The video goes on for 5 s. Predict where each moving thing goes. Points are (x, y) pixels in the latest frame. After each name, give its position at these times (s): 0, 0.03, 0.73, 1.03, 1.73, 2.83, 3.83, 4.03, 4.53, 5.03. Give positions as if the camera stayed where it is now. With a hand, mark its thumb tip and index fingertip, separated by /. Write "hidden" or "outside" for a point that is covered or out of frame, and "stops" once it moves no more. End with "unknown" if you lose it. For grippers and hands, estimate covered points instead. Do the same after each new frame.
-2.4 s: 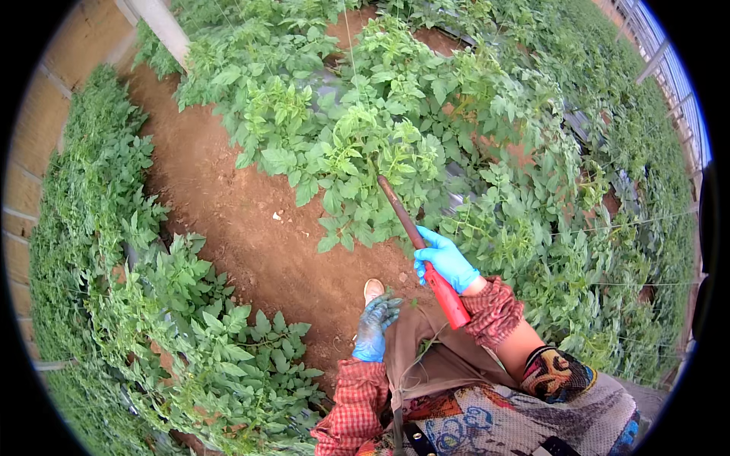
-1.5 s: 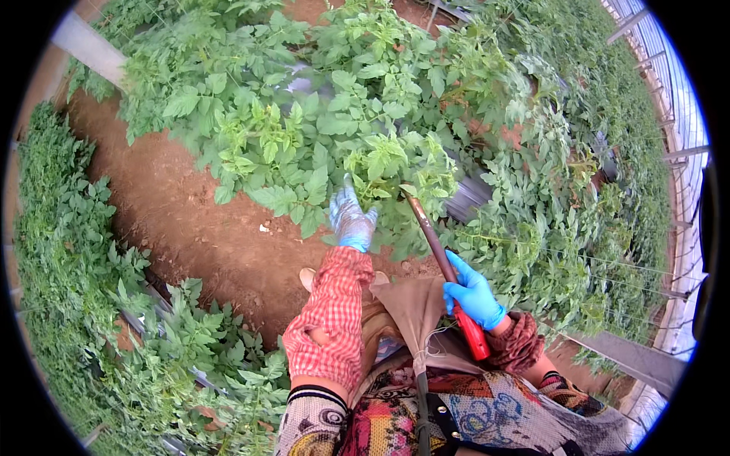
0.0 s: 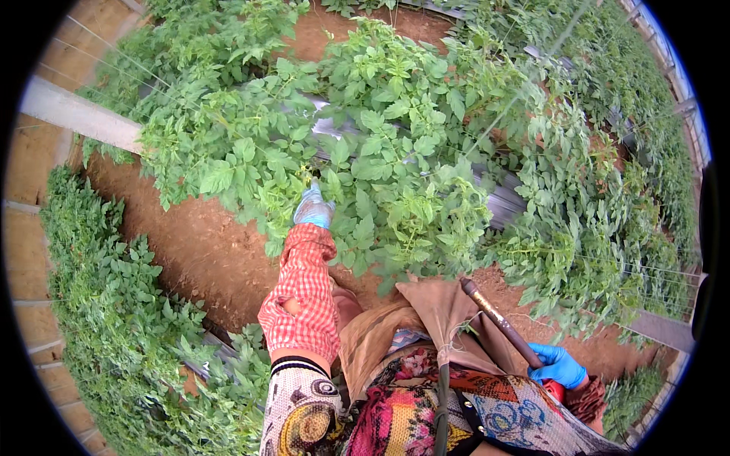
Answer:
pollination wand with red handle and brown shaft: (519, 343) (510, 344) (300, 269) (302, 262) (322, 219) (322, 169) (306, 176) (297, 200) (164, 267) (172, 199)
left hand: (331, 204)/(315, 184) (329, 212)/(315, 193) (280, 251)/(284, 230) (274, 239)/(277, 217) (276, 218)/(279, 195) (276, 182)/(285, 180) (256, 183)/(266, 185) (231, 203)/(241, 204) (176, 219)/(185, 217) (184, 141)/(179, 121)
right hand: (531, 372)/(523, 342) (524, 373)/(515, 343) (296, 280)/(301, 254) (300, 274)/(305, 246) (322, 227)/(321, 204) (321, 169)/(322, 160) (301, 178)/(302, 167) (287, 206)/(302, 190) (154, 302)/(172, 271) (164, 215)/(179, 191)

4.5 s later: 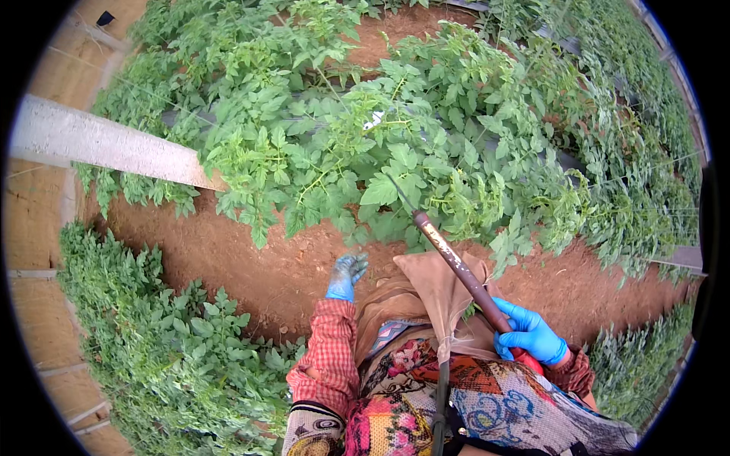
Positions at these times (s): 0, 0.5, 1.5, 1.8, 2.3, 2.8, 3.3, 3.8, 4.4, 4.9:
pollination wand with red handle and brown shaft: (481, 299) (434, 223) (392, 183) (377, 179) (360, 183) (347, 182) (342, 182) (341, 187) (331, 191) (282, 194)
left hand: (350, 254)/(355, 249) (351, 156)/(328, 131) (401, 170)/(397, 153) (393, 169)/(389, 145) (381, 171)/(380, 148) (317, 178)/(296, 153) (381, 213)/(380, 198) (374, 210)/(377, 204) (363, 215)/(364, 205) (227, 192)/(228, 182)
right hand: (501, 337)/(492, 298) (439, 244)/(438, 212) (391, 201)/(402, 178) (375, 194)/(386, 173) (356, 199)/(368, 176) (345, 204)/(356, 178) (337, 186)/(346, 175) (333, 188)/(340, 179) (322, 194)/(331, 182) (275, 202)/(286, 181)

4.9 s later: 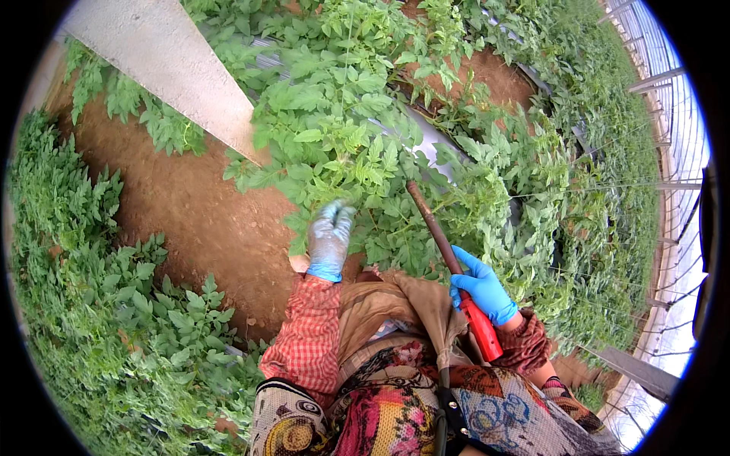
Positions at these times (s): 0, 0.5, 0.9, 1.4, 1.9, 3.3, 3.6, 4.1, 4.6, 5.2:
pollination wand with red handle and brown shaft: (454, 267) (399, 248) (419, 239) (442, 215) (434, 220) (433, 214) (434, 225) (424, 213) (451, 210) (442, 192)
left hand: (347, 214)/(351, 201) (337, 187)/(336, 178) (331, 173)/(325, 145) (336, 155)/(322, 126) (351, 125)/(341, 126) (358, 165)/(358, 153) (348, 179)/(353, 172) (334, 164)/(326, 144) (340, 157)/(327, 132) (345, 163)/(332, 138)
right hand: (453, 277)/(451, 248) (398, 258)/(397, 226) (420, 250)/(415, 219) (445, 233)/(439, 199) (443, 245)/(440, 210) (437, 235)/(437, 202) (441, 244)/(436, 212) (436, 237)/(426, 207) (464, 235)/(453, 203) (461, 215)/(443, 185)

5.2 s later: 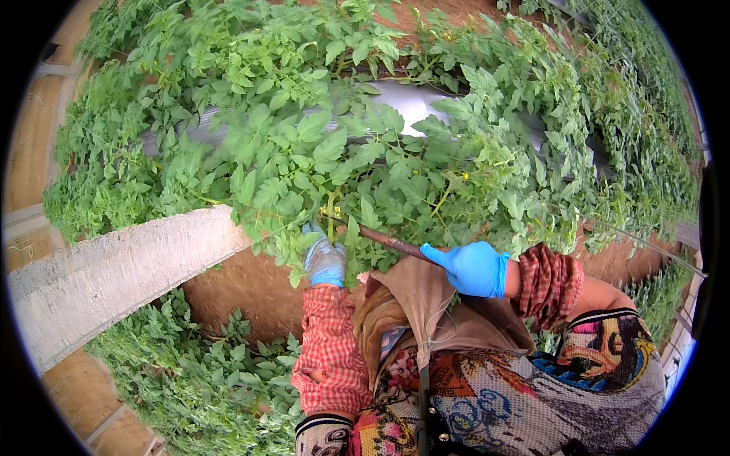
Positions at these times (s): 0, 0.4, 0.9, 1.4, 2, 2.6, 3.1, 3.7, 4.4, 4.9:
pollination wand with red handle and brown shaft: (429, 256) (453, 261) (400, 219) (445, 329) (256, 406) (155, 321) (132, 280) (125, 307) (117, 307) (115, 305)
left hand: (337, 243)/(314, 225) (334, 246)/(319, 230) (350, 262)/(336, 231) (320, 329)/(303, 307) (252, 379)/(244, 369) (192, 329)/(190, 320) (175, 276)/(177, 263) (146, 278)/(150, 264) (134, 275)/(137, 265) unknown
right hand: (455, 272)/(428, 247) (455, 271)/(440, 241) (396, 217)/(393, 212) (453, 353)/(442, 322) (266, 423)/(258, 400) (155, 333)/(158, 315) (129, 292)/(136, 280) (119, 314)/(130, 301) (113, 309)/(120, 301) (112, 305)/(117, 298)

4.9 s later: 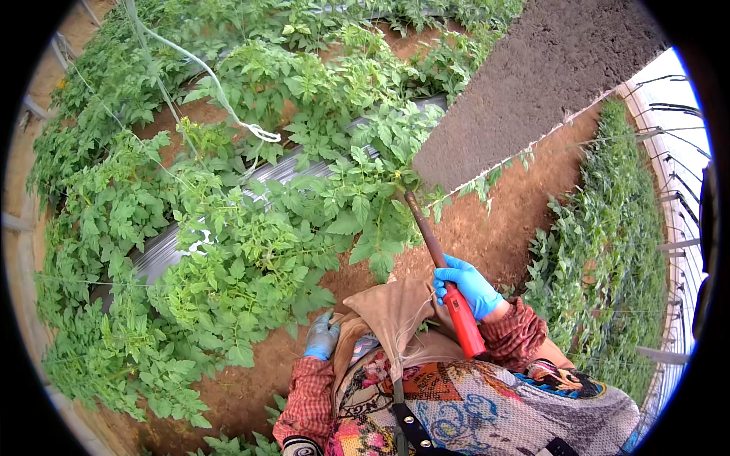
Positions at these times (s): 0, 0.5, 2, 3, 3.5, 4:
pollination wand with red handle and brown shaft: (443, 267) (451, 260) (387, 201) (431, 320) (317, 329) (313, 342)
right hand: (438, 273)/(432, 263) (449, 267)/(442, 258) (380, 191)/(380, 196) (443, 335)/(420, 315) (310, 335)/(305, 325) (307, 348)/(301, 337)

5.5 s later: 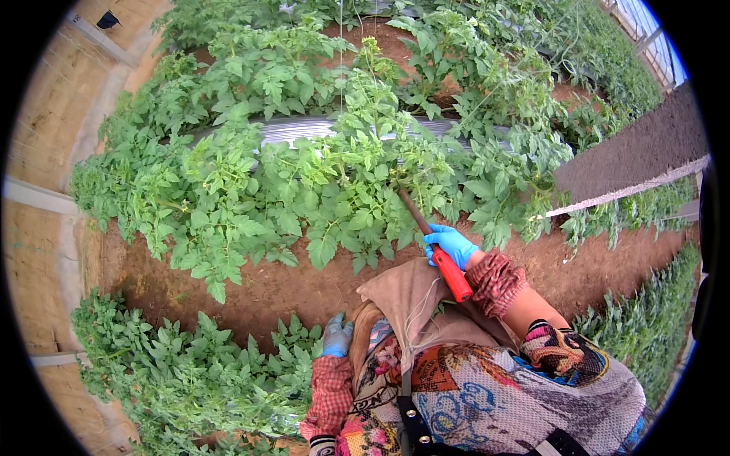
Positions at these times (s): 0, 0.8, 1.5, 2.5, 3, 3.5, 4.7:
pollination wand with red handle and brown shaft: (432, 239) (428, 246) (409, 261) (423, 235) (437, 220) (455, 191) (240, 221)
left hand: (350, 324)/(342, 313) (344, 328)/(336, 318) (333, 343)/(325, 334) (346, 280)/(340, 273) (345, 176)/(350, 178) (330, 169)/(333, 169) (256, 278)/(258, 269)
right hand: (425, 240)/(421, 230) (421, 247)/(418, 233) (406, 271)/(402, 247) (422, 244)/(413, 224) (445, 231)/(437, 213) (463, 203)/(457, 186) (240, 232)/(237, 211)

